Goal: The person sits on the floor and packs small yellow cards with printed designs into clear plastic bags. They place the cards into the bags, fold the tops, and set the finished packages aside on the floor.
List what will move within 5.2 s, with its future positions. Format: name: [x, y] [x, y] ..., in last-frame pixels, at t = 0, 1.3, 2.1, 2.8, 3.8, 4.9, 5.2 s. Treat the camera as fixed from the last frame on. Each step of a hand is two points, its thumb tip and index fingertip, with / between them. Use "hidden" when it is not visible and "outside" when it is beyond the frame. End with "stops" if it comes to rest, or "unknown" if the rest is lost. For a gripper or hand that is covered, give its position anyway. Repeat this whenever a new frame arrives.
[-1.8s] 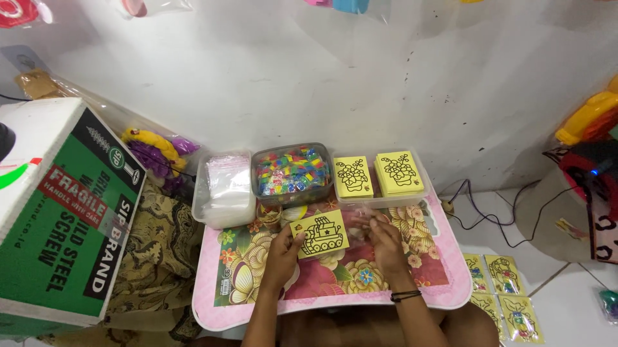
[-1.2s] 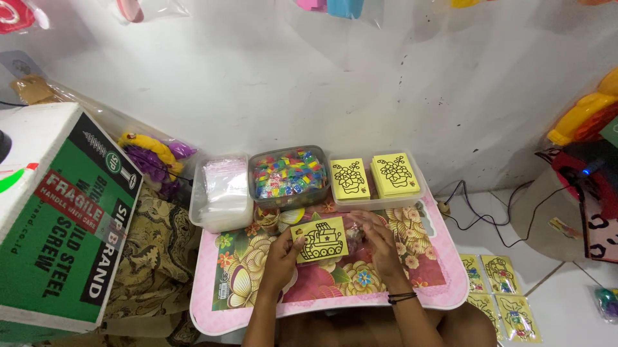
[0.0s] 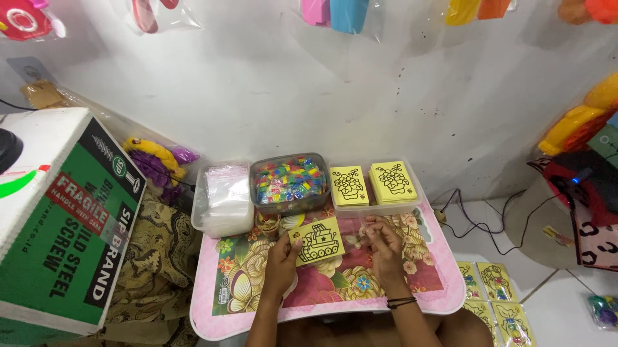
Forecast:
yellow card with tank drawing: [317, 241] [315, 234] [314, 236] [316, 240] [323, 248] [325, 252] [327, 253]
clear plastic bag: [331, 238] [324, 232] [325, 234] [330, 238] [334, 247] [338, 251] [339, 253]
strip of multicolored packets: hidden hidden hidden [375, 226] [326, 238] [318, 240] [318, 242]
left hand: [301, 240]/[306, 231] [298, 232]/[303, 228] [298, 235]/[302, 224] [299, 237]/[304, 227] [308, 243]/[314, 234] [313, 245]/[316, 249] [313, 246]/[317, 250]
right hand: [369, 231]/[366, 234] [316, 185]/[311, 188] [319, 182]/[323, 180] [383, 225]/[382, 225] [330, 238]/[355, 239] [330, 241]/[331, 240] [328, 242]/[332, 243]

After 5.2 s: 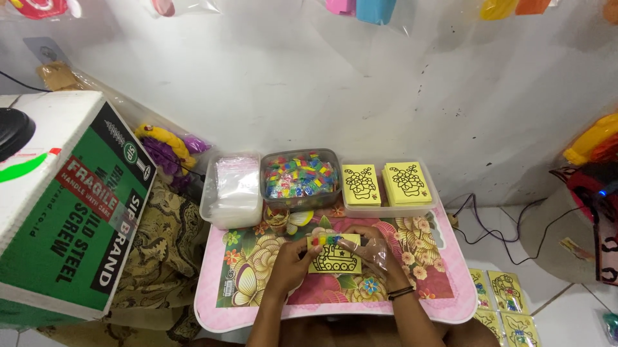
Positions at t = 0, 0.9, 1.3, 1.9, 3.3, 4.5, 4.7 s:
yellow card with tank drawing: [334, 254] [333, 254] [334, 254] [333, 254] [335, 254] [327, 243] [327, 243]
clear plastic bag: [347, 254] [347, 254] [347, 254] [347, 254] [347, 254] [339, 240] [338, 241]
strip of multicolored packets: [326, 241] [325, 240] [326, 240] [326, 240] [325, 240] [317, 232] [317, 231]
left hand: [321, 245]/[324, 249] [321, 244]/[327, 245] [321, 244]/[325, 249] [321, 244]/[324, 249] [321, 245]/[318, 256] [311, 237]/[319, 232] [312, 237]/[320, 231]
right hand: [337, 242]/[341, 243] [338, 240]/[341, 245] [337, 242]/[341, 244] [335, 244]/[339, 245] [338, 238]/[338, 242] [368, 223]/[352, 222] [358, 229]/[344, 225]

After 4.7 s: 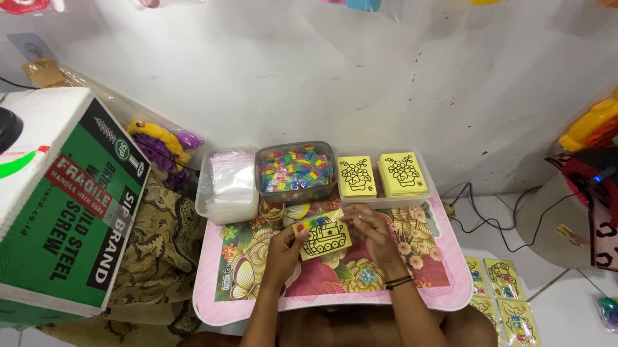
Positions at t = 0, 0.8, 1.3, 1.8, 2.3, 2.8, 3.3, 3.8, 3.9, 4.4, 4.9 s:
right hand: [353, 220]/[340, 217] [359, 216]/[355, 226] [365, 211]/[354, 217] [352, 213]/[344, 217] [355, 211]/[345, 216] [351, 214]/[342, 211] [351, 212]/[342, 206] [353, 213]/[345, 208] [354, 212]/[345, 207] [366, 213]/[354, 216] [371, 212]/[371, 225]

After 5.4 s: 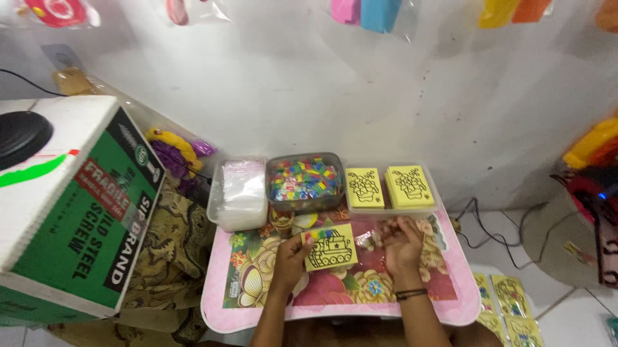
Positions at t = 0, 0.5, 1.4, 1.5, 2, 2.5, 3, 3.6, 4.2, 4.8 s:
left hand: [313, 240]/[320, 241] [315, 236]/[315, 247] [318, 235]/[303, 256] [318, 236]/[305, 255] [319, 238]/[310, 255] [318, 238]/[307, 254] [317, 238]/[311, 254] [317, 239]/[304, 257] [316, 239]/[305, 257] [316, 243]/[314, 254]
right hand: [397, 221]/[397, 225] [313, 209]/[307, 211] [282, 233]/[282, 230] [284, 230]/[280, 227] [287, 224]/[287, 226] [287, 220]/[285, 223] [292, 225]/[277, 215] [288, 230]/[282, 230] [287, 223]/[281, 226] [344, 205]/[344, 209]

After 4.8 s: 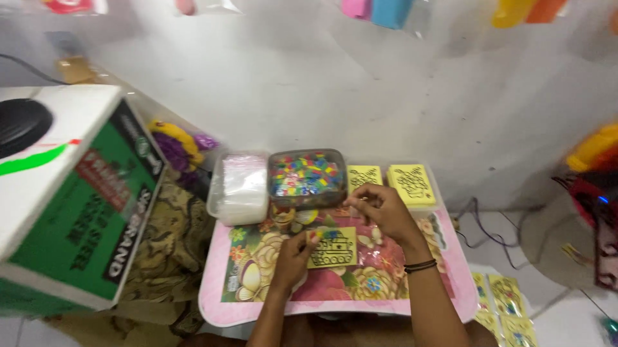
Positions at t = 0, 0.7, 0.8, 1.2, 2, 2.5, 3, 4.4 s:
small wooden stick: [351, 204] [397, 228] [398, 228] [401, 228] stops
right hand: [348, 200]/[347, 205] [396, 224]/[393, 228] [398, 223]/[395, 229] [402, 222]/[399, 228] [405, 225]/[402, 230] [401, 226]/[402, 223] [398, 225]/[397, 225] [402, 227]/[395, 225]

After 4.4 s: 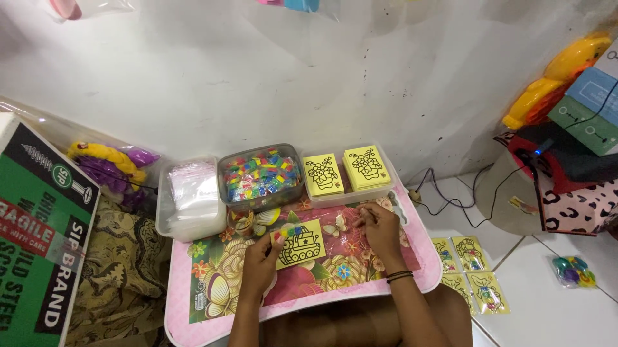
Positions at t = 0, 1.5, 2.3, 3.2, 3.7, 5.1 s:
left hand: [283, 238]/[286, 246] [281, 236]/[287, 242] [276, 235]/[284, 234] [277, 235]/[285, 235] stops
right hand: [362, 211]/[355, 211] [363, 205]/[360, 204] [356, 213]/[352, 207] [354, 215]/[358, 201] [355, 215]/[356, 199] [357, 215]/[354, 194]

